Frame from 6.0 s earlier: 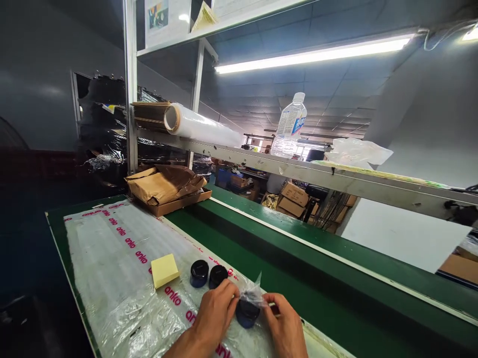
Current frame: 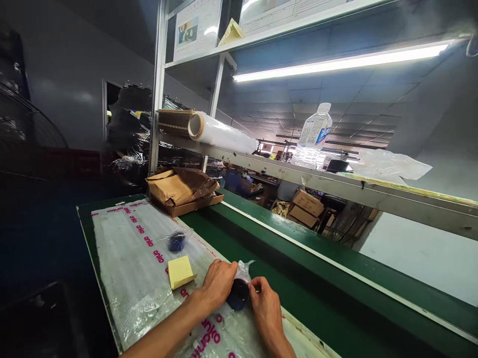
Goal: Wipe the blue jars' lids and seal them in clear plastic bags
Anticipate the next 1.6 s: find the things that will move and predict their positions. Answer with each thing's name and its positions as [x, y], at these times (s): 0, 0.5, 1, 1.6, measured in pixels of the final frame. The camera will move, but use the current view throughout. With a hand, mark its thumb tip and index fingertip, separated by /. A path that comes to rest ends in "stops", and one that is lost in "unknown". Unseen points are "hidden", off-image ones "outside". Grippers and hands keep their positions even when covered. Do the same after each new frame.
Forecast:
blue jar with black lid: [238, 294] [245, 306] [243, 304] [248, 301]
clear plastic bag: [242, 275] [246, 289] [245, 289] [247, 293]
left hand: [229, 274]/[233, 278] [231, 293]/[234, 298] [234, 300]/[230, 309] [235, 288]/[238, 291]
right hand: [252, 283]/[250, 288] [258, 305]/[254, 306] [259, 314]/[251, 316] [264, 295]/[260, 303]

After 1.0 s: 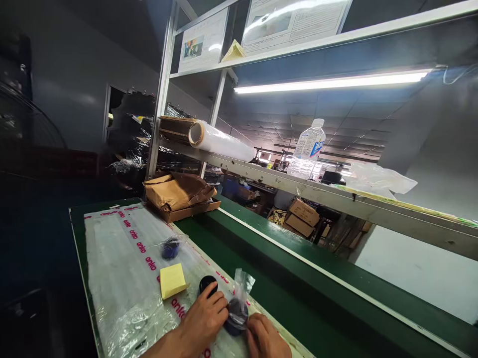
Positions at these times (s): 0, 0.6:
left hand: [227, 312]/[223, 321] [228, 299]/[232, 302]
right hand: [252, 328]/[244, 329] [258, 307]/[254, 316]

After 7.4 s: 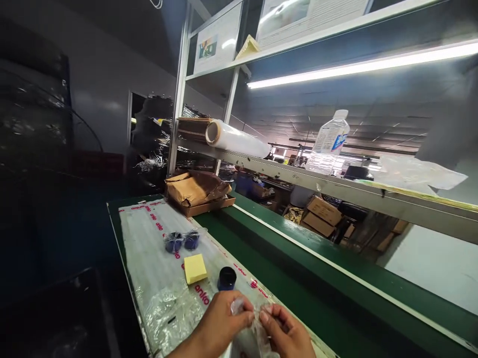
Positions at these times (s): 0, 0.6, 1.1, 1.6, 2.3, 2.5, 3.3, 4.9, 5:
blue jar with black lid: [227, 279] [227, 279] [227, 279] [227, 279] [226, 281] [226, 283] [231, 277] [206, 243] [209, 245]
clear plastic bag: [260, 328] [235, 289] [234, 254] [229, 261] [229, 271] [230, 272] [230, 275] [210, 240] [213, 241]
clear plastic bag: [238, 323] [207, 315] [218, 247] hidden hidden hidden hidden hidden hidden
left hand: [252, 314]/[252, 313] [236, 290]/[233, 285] [224, 244]/[223, 250] [216, 265]/[222, 265] [209, 281]/[216, 280] [211, 285]/[217, 279] [217, 275]/[218, 277] [208, 238]/[210, 239] [210, 237]/[211, 237]
right hand: [259, 304]/[257, 309] [232, 280]/[235, 288] [240, 247]/[244, 249] [236, 264]/[237, 267] [239, 286]/[235, 287] [243, 296]/[234, 293] [247, 277]/[243, 281] [279, 339]/[272, 338] [284, 347]/[276, 344]

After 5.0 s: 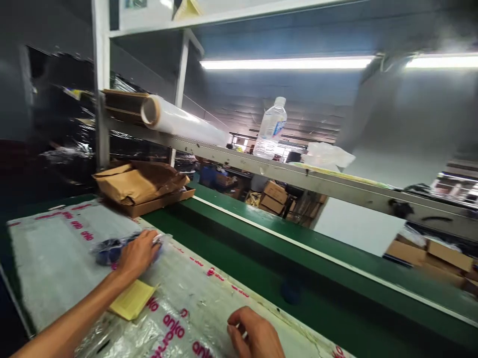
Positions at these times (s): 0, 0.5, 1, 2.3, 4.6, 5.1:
blue jar with black lid: [291, 290] [291, 290] [287, 288] outside outside outside
clear plastic bag: hidden [171, 284] [231, 320] [265, 351] [258, 333] [258, 333]
small yellow label sheet: [133, 299] [133, 299] [133, 299] [133, 299] hidden outside
left hand: [156, 241]/[158, 240] [205, 244]/[197, 243] [244, 318]/[241, 322] outside/[332, 348] unknown
right hand: [234, 330]/[228, 330] [293, 297]/[293, 290] [287, 280]/[287, 282] outside unknown

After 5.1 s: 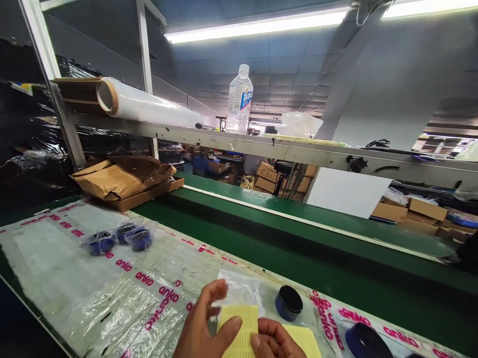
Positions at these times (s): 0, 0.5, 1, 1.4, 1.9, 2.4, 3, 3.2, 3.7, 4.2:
small yellow label sheet: [239, 331] [246, 342] [249, 350] [266, 355] hidden hidden hidden hidden hidden hidden
left hand: [235, 315]/[229, 293] [256, 322]/[248, 329] [256, 319]/[250, 337] [266, 328]/[261, 346] [279, 328]/[282, 293] [294, 321]/[287, 293] [293, 321]/[284, 276] [292, 322]/[284, 277] [290, 320]/[284, 275] [289, 317]/[284, 275]

